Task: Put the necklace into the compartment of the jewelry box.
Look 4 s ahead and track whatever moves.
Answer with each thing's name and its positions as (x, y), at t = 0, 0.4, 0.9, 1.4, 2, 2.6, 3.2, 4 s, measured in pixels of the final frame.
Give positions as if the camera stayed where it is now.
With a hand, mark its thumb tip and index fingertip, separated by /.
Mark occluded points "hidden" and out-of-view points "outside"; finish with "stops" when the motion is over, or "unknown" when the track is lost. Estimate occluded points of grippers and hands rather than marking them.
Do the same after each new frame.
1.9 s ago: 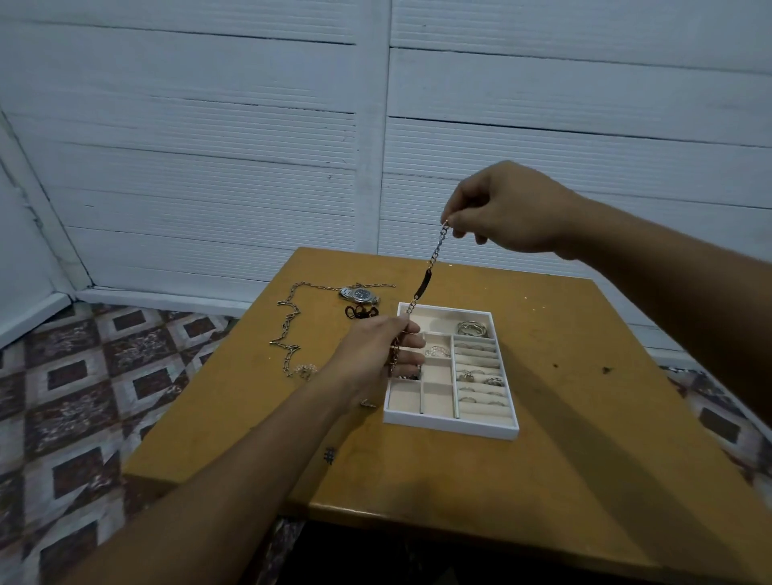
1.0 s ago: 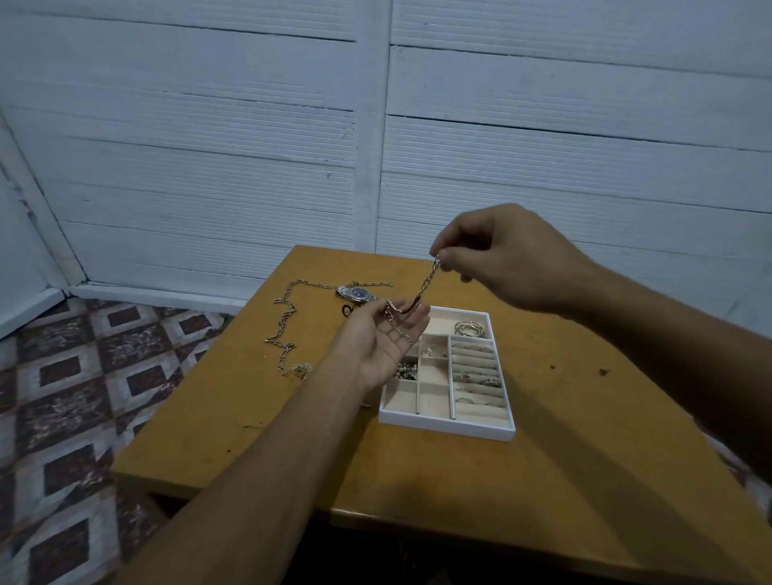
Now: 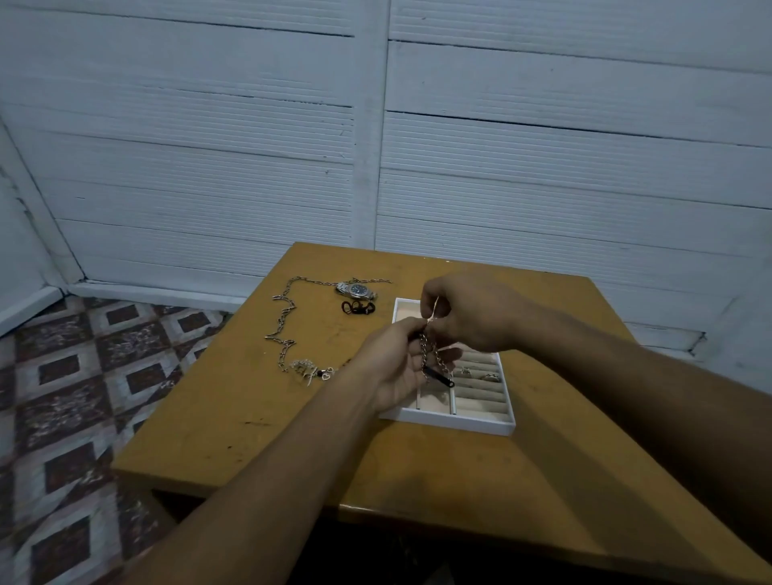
chain bracelet with black plate: (434, 369) (390, 384) (398, 376) (399, 387) (404, 396) stops
left hand: (428, 324)/(451, 334) (394, 344)/(405, 354) (389, 327)/(410, 338) (382, 318)/(409, 337) (343, 322)/(365, 335) (299, 380)/(304, 358) (283, 393)/(283, 362) (296, 398)/(301, 375)
right hand: (424, 323)/(423, 316) (390, 339)/(388, 335) (423, 334)/(415, 330) (429, 344)/(425, 337) (420, 351)/(415, 350) (394, 389)/(390, 391) (389, 382)/(387, 385) (337, 385)/(336, 385)

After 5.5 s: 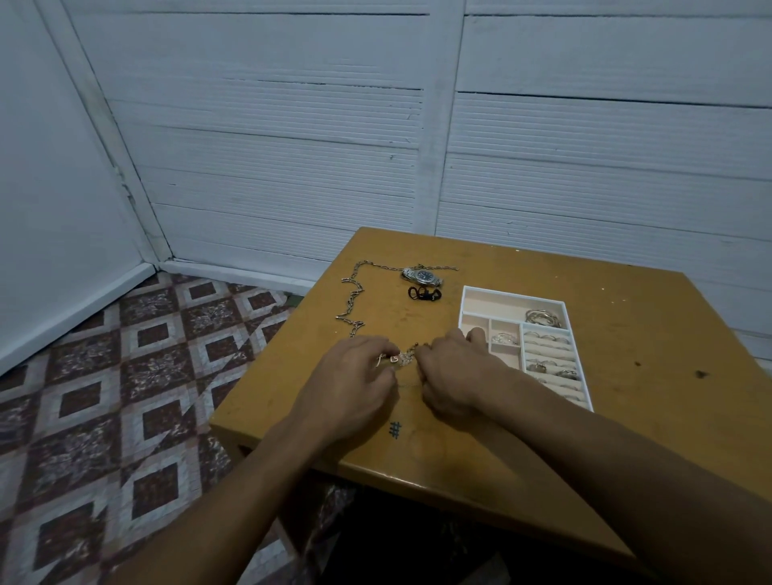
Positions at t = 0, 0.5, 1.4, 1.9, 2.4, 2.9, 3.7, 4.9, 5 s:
thin silver necklace with leaf pendant: hidden (453, 327) (538, 305) (514, 332) (500, 347) (502, 349) hidden hidden hidden
gold link chain: (429, 356) (429, 356) (429, 356) (429, 356) (429, 356) (429, 356) (429, 356) (442, 333) (443, 331)
left hand: (393, 361)/(400, 343) (417, 299)/(430, 303) (515, 295)/(555, 325) (496, 300)/(536, 323) (486, 297)/(511, 323) (493, 292)/(503, 316) (371, 315)/(375, 310) (428, 330)/(433, 315) (427, 312)/(433, 303)
right hand: (423, 372)/(424, 360) (455, 314)/(452, 322) (540, 280)/(536, 279) (523, 317)/(514, 317) (513, 342)/(501, 341) (525, 340)/(513, 333) (461, 344)/(451, 332) (449, 309)/(445, 312) (452, 305)/(446, 306)

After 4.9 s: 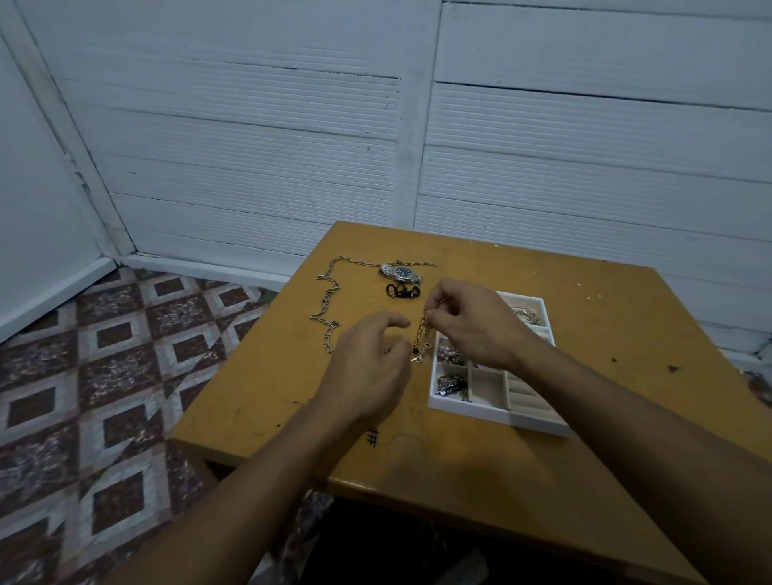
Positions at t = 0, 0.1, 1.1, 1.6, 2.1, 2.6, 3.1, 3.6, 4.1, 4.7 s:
gold link chain: (421, 334) (422, 332) (437, 298) (435, 318) (441, 341) (444, 361) (449, 379) stops
heart earring with black stone: (417, 353) (417, 353) hidden hidden hidden hidden hidden (415, 354) (411, 349) (441, 332)
left hand: (407, 331)/(411, 315) (405, 312)/(412, 302) (409, 280)/(450, 312) (415, 288)/(456, 313) (419, 298)/(460, 327) (421, 304)/(452, 333) (418, 318)/(434, 333) (347, 365)/(348, 338) (370, 382)/(370, 349) (434, 341)/(428, 312)
right hand: (428, 309)/(424, 312) (431, 304)/(426, 306) (445, 239)/(441, 234) (450, 276)/(449, 273) (466, 352)/(452, 346) (454, 346)/(443, 341) (455, 350)/(451, 344) (420, 350)/(415, 346) (416, 342)/(424, 345) (444, 318)/(444, 324)

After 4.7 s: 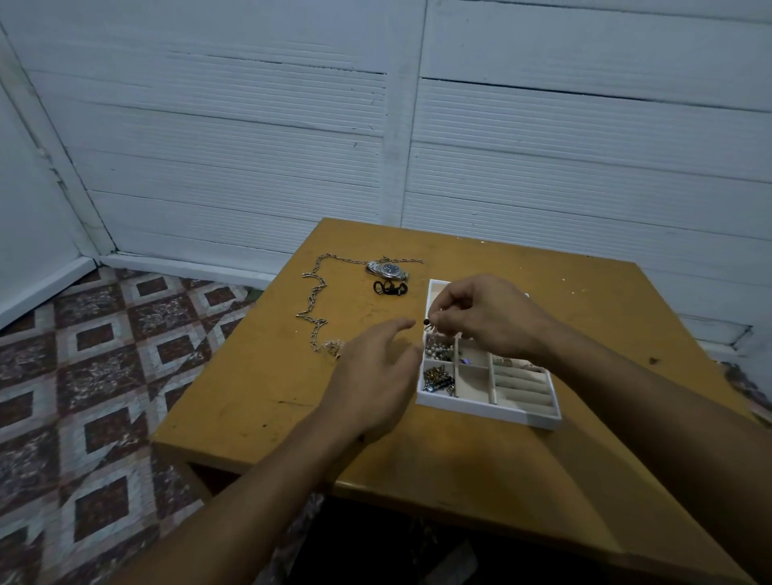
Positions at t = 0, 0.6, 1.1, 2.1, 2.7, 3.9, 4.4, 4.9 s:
heart earring with black stone: (427, 328) (465, 327) (461, 334) (466, 356) (478, 376) hidden hidden (478, 384)
heart earring with black stone: (357, 355) (357, 355) (357, 355) (357, 355) hidden (349, 354) (348, 353) (371, 344)
left hand: (420, 337)/(415, 309) (431, 284)/(457, 295) (435, 293)/(467, 313) (457, 318)/(477, 351) (478, 348)/(473, 364) (313, 385)/(306, 349) (314, 384)/(307, 349) (326, 364)/(324, 339)
right hand: (430, 314)/(430, 320) (473, 313)/(472, 316) (472, 318)/(466, 316) (478, 337)/(479, 340) (486, 361)/(485, 365) (347, 351)/(353, 338) (350, 349)/(352, 348) (369, 339)/(370, 335)

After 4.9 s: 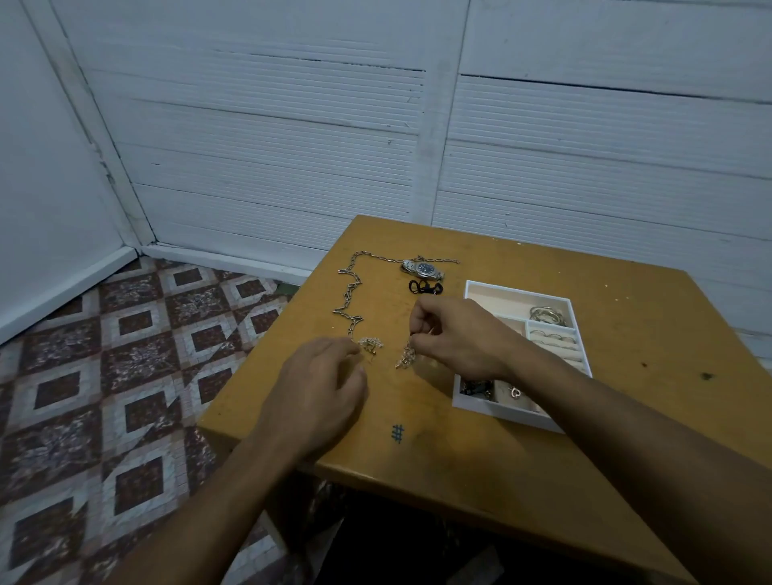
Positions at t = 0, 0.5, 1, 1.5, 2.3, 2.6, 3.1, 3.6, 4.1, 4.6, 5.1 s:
heart earring with black stone: (411, 344) (471, 343) (523, 356) (537, 370) (520, 382) (513, 392) stops
left hand: (366, 361)/(363, 336) (431, 299)/(454, 312) (501, 309)/(536, 338) (513, 323)/(543, 353) (523, 328)/(525, 359) (514, 328)/(521, 347) (389, 357)/(392, 342) (369, 378)/(362, 347) (364, 380)/(355, 347) (365, 382)/(356, 349) (363, 372)/(355, 342)
right hand: (409, 339)/(410, 335) (472, 328)/(477, 328) (524, 322)/(531, 322) (545, 342)/(550, 338) (523, 370)/(530, 366) (530, 372)/(526, 370) (519, 380)/(497, 379) (417, 349)/(408, 345) (365, 337)/(369, 335) (376, 338)/(371, 335) (368, 346)/(372, 348)

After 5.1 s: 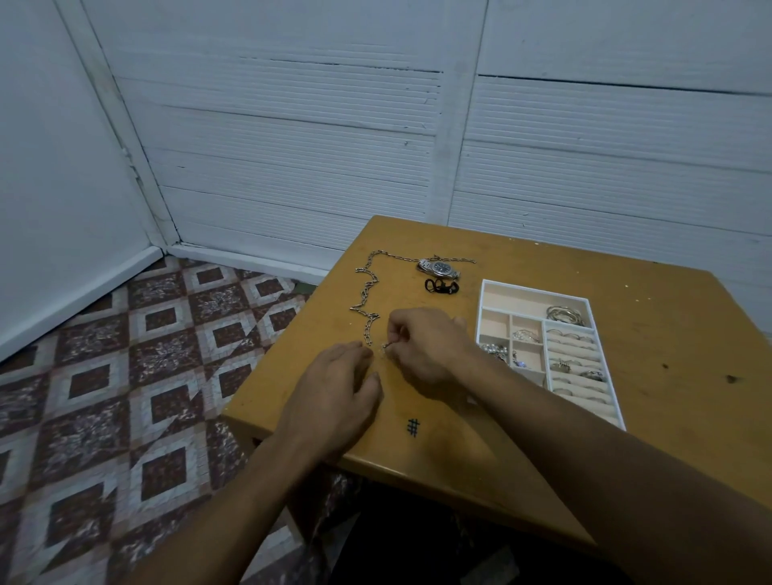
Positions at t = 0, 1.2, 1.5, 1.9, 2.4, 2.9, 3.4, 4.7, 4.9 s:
dangling cluster earring: (388, 346) (481, 319) (508, 329) (524, 336) (531, 354) hidden hidden hidden hidden
gold dangling earring: (425, 351) (425, 351) (425, 351) (425, 351) (425, 351) (425, 351) (425, 351) (438, 347) (444, 344)
left hand: (379, 366)/(373, 338) (472, 293)/(500, 316) (496, 296)/(523, 329) (534, 286)/(534, 339) (537, 303)/(519, 345) (455, 335)/(460, 335) (379, 367)/(369, 333) (380, 371)/(359, 336) (380, 370)/(359, 335)
right hand: (385, 342)/(389, 344) (486, 303)/(488, 308) (511, 309)/(513, 312) (532, 320)/(538, 326) (537, 342)/(542, 350) (502, 351)/(497, 343) (429, 344)/(427, 333) (442, 333)/(442, 330) (449, 322)/(441, 315)

